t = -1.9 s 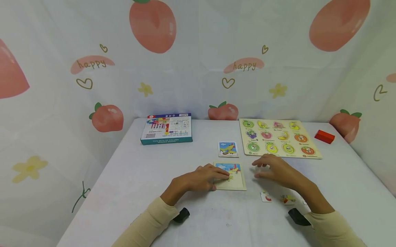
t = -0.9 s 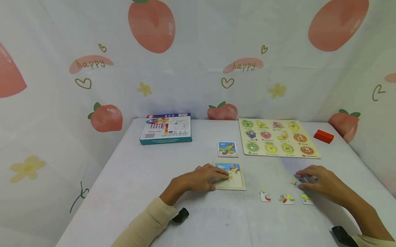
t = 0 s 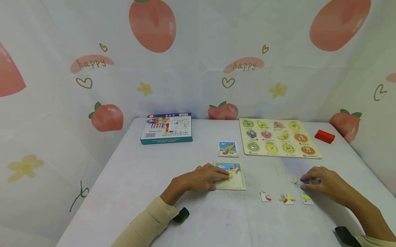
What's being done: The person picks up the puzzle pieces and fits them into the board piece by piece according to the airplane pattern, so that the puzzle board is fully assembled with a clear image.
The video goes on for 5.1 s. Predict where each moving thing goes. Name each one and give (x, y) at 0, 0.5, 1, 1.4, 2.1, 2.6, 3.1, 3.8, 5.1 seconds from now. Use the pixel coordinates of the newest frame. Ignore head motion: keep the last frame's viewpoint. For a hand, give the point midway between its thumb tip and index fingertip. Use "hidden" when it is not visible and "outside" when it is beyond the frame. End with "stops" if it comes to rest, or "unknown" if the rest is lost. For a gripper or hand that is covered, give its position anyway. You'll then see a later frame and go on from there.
blue sky puzzle piece: (298, 183) (294, 180) (276, 175) (261, 173) (242, 173) (237, 174) stops
right hand: (300, 187) (297, 184) (278, 178) (262, 177) (243, 175) (237, 177) stops

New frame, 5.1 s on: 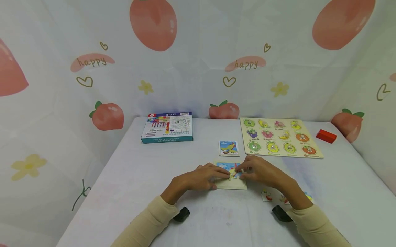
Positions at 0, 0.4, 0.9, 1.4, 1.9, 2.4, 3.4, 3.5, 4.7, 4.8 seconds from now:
white puzzle piece with red patch: (267, 196) (267, 196) (267, 196) (267, 196) (267, 196) (267, 196) (267, 197) (267, 197) (235, 182) (234, 182)
right hand: (237, 176) (236, 176) (237, 174) (237, 173) (243, 177) (261, 191) (266, 202) (266, 202) (237, 186) (235, 185)

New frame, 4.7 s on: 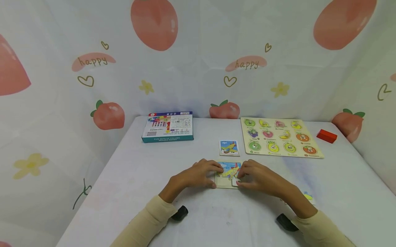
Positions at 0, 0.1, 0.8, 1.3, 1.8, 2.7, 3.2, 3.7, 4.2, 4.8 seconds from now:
white puzzle piece with red patch: (236, 182) (234, 181) (224, 180) stops
right hand: (237, 186) (235, 185) (225, 183) (224, 184) (222, 184) (222, 185) (222, 183) (240, 182) (268, 191) (286, 202)

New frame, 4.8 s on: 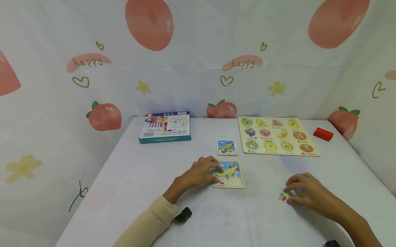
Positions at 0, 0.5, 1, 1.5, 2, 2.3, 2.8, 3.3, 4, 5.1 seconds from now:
yellow and red puzzle piece: (285, 197) (287, 197) (285, 196) (273, 189) (253, 180) (243, 179) (232, 180) (228, 180) stops
right hand: (283, 201) (288, 202) (287, 203) (275, 195) (256, 185) (246, 183) (234, 183) (230, 185) stops

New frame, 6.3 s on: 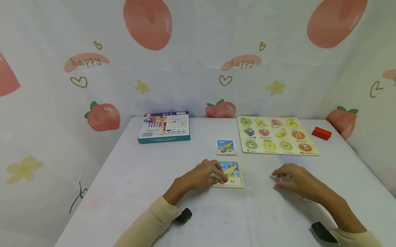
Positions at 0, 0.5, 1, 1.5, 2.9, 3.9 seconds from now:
puzzle piece with yellow wing tip: (304, 199) (304, 197) (305, 195) (305, 196) (257, 174) (237, 178)
right hand: (272, 184) (294, 191) (305, 199) (309, 200) (258, 179) (239, 182)

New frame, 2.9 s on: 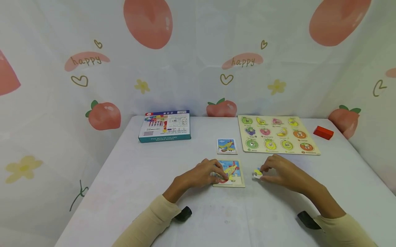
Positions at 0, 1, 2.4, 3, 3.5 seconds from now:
puzzle piece with yellow wing tip: (257, 174) (237, 177) (236, 179) stops
right hand: (259, 179) (240, 182) (235, 182) stops

